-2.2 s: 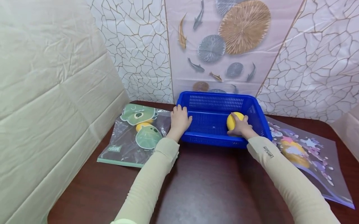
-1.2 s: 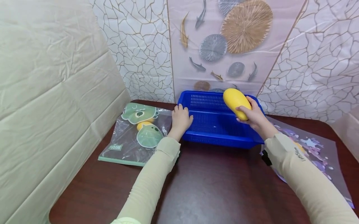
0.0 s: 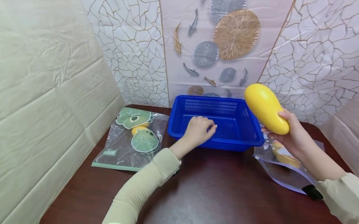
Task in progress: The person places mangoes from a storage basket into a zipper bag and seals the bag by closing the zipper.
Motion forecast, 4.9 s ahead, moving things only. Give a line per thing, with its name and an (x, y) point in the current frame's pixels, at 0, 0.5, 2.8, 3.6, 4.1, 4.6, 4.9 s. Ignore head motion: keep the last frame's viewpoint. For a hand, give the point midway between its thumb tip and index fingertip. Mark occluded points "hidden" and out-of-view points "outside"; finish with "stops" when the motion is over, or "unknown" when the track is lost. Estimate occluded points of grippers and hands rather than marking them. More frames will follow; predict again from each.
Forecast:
yellow mango: (266, 109) (283, 126) hidden (286, 174) (285, 159) (282, 150) (280, 144)
clear zipper bag with purple seal and cartoon print: (292, 159) (292, 159) (294, 153) stops
left hand: (218, 127) (237, 148) (272, 160) (271, 160) (272, 160) (270, 159) (269, 159)
right hand: (276, 110) (295, 125) unknown

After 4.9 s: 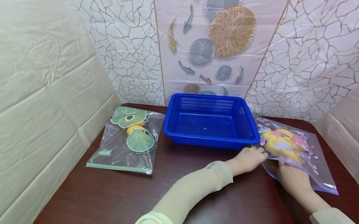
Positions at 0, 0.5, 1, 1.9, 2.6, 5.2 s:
yellow mango: (276, 142) (277, 142) (277, 142) (280, 138) (279, 137) (280, 155)
clear zipper bag with purple seal and cartoon print: (292, 151) (293, 152) (294, 152) (297, 146) (289, 141) (288, 162)
left hand: (264, 157) (260, 156) (254, 154) (271, 146) (265, 136) unknown
right hand: (283, 161) (279, 177) (268, 163) (280, 150) (323, 152) unknown

